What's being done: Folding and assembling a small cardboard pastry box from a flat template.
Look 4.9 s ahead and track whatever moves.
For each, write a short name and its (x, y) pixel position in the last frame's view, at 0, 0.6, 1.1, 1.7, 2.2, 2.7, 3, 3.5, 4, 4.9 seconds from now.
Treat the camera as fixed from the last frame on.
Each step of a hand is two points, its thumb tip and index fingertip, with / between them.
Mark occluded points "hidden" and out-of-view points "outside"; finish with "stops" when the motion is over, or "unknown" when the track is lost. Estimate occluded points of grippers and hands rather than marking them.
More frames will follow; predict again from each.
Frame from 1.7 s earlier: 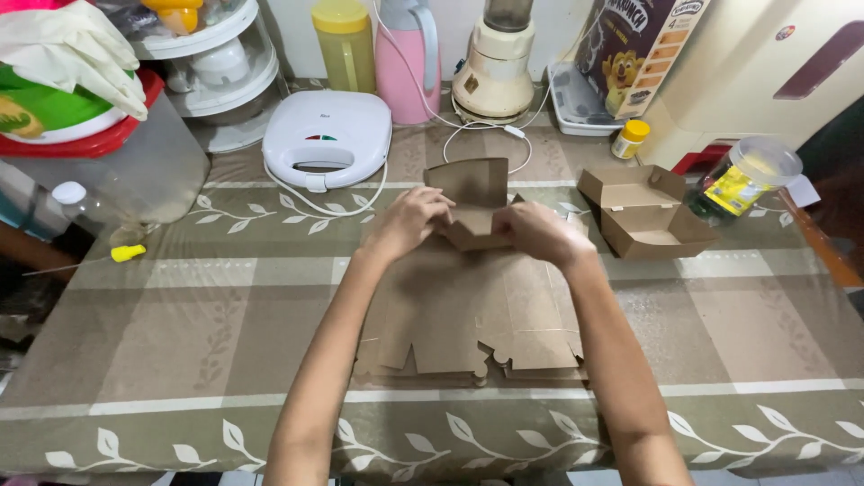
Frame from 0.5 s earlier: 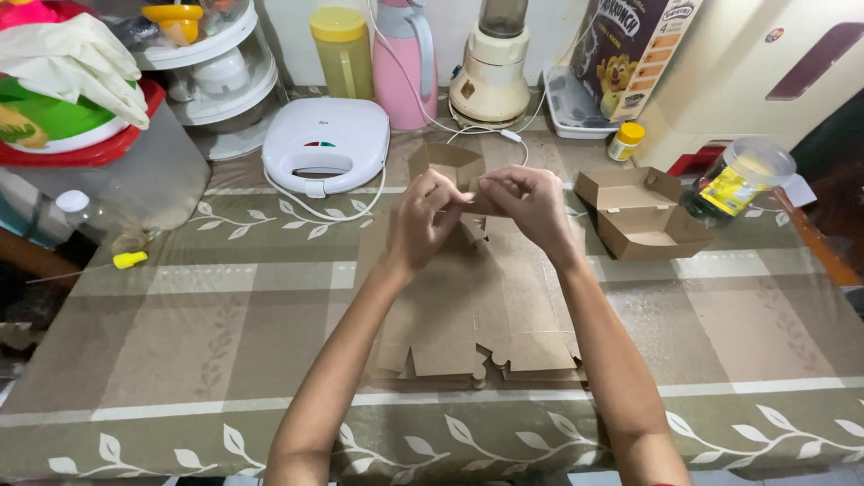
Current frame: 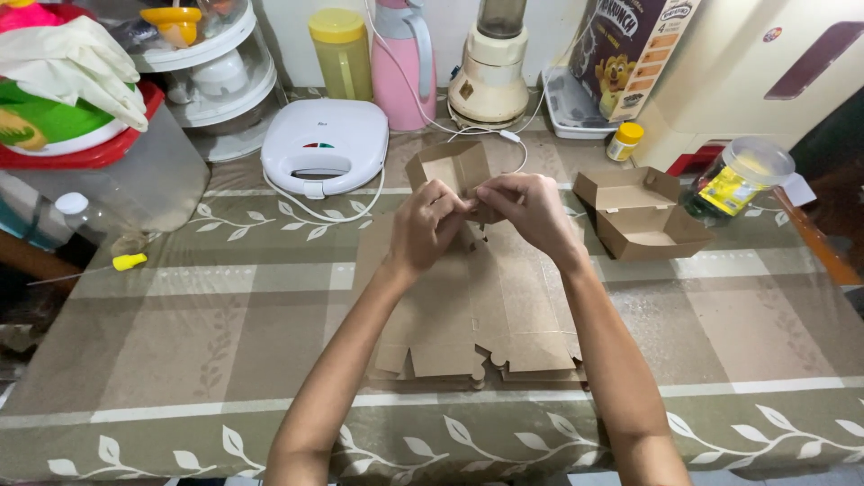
brown cardboard pastry box: (458, 189) (458, 187) (459, 189) (458, 191) (460, 193) (458, 221) (458, 227) (455, 223) (440, 211) (454, 203)
left hand: (469, 204)/(460, 210) (470, 205)/(464, 211) (470, 206)/(466, 208) (468, 204)/(466, 205) (467, 211)/(463, 213) (467, 269)/(474, 245) (469, 290)/(475, 266) (462, 284)/(467, 263) (455, 246)/(461, 237) (401, 191)/(384, 172)
right hand: (474, 198)/(470, 194) (481, 198)/(475, 196) (479, 199)/(476, 199) (481, 199)/(480, 196) (474, 205)/(474, 203) (486, 245)/(476, 248) (480, 269)/(478, 272) (470, 262)/(469, 267) (466, 228)/(459, 224) (498, 188)/(499, 175)

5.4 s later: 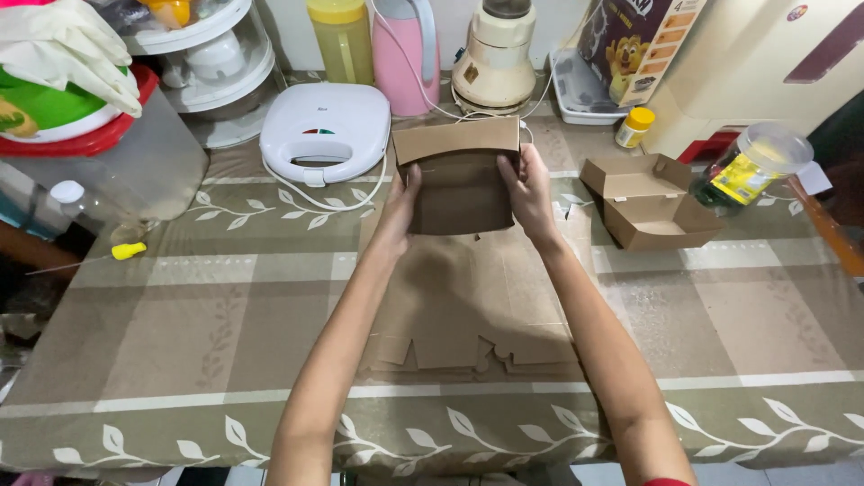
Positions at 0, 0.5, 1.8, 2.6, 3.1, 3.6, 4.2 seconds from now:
brown cardboard pastry box: (459, 178) (458, 180) (463, 196) (457, 185) (459, 180) (469, 173) (479, 178)
left hand: (424, 159)/(412, 153) (415, 161)/(411, 157) (414, 178)/(404, 182) (414, 179)/(413, 180) (427, 153)/(411, 171) (422, 171)/(420, 157) (440, 174)/(442, 177)
right hand: (508, 157)/(511, 155) (491, 153)/(483, 154) (496, 173)/(513, 137) (493, 176)/(501, 145) (502, 168)/(510, 141) (485, 143)/(499, 154) (513, 163)/(508, 164)

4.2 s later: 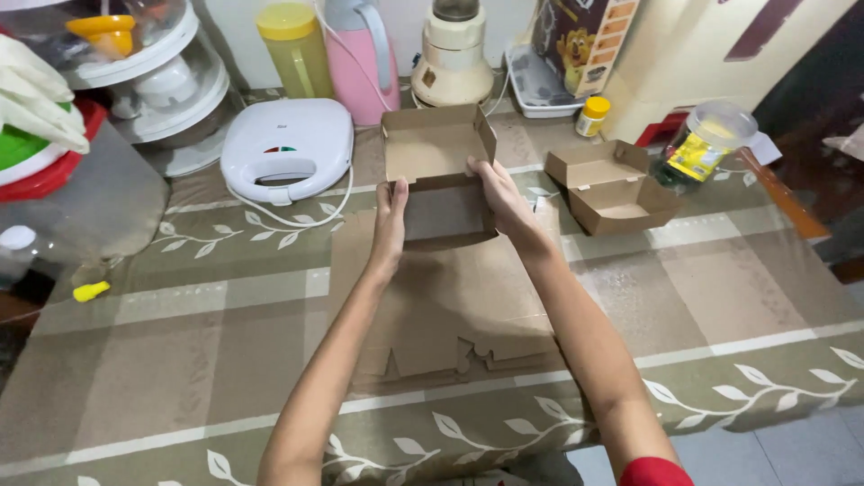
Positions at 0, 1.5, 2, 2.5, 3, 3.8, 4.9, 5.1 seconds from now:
brown cardboard pastry box: (441, 181) (455, 211) (455, 216) (455, 216) (460, 211) (462, 180) (480, 183) (482, 182)
brown cardboard pastry box: (610, 186) (496, 162) (487, 178) (486, 188) (488, 191) (461, 171) (480, 174) (483, 170)
left hand: (401, 181)/(404, 183) (464, 195)/(446, 190) (452, 199)/(445, 188) (449, 199)/(446, 191) (448, 206)/(435, 209) (413, 182)/(412, 185) (449, 182)/(437, 182) (471, 177)/(448, 179)
right hand: (474, 162)/(470, 163) (497, 236)/(496, 233) (484, 251)/(482, 249) (487, 256)/(478, 255) (477, 267)/(474, 257) (522, 197)/(517, 166) (541, 189)/(522, 185) (546, 188)/(536, 172)

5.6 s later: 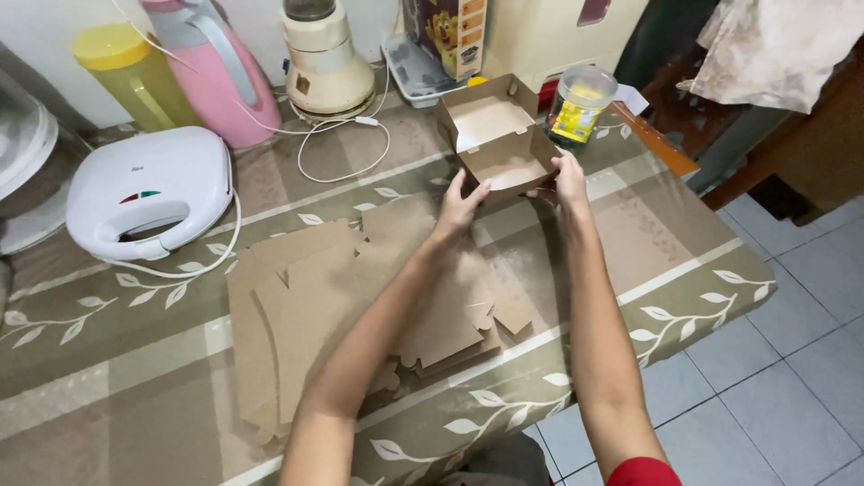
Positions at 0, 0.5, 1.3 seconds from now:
left hand: (491, 180)/(462, 168) (497, 184)/(475, 166) (486, 194)/(480, 158)

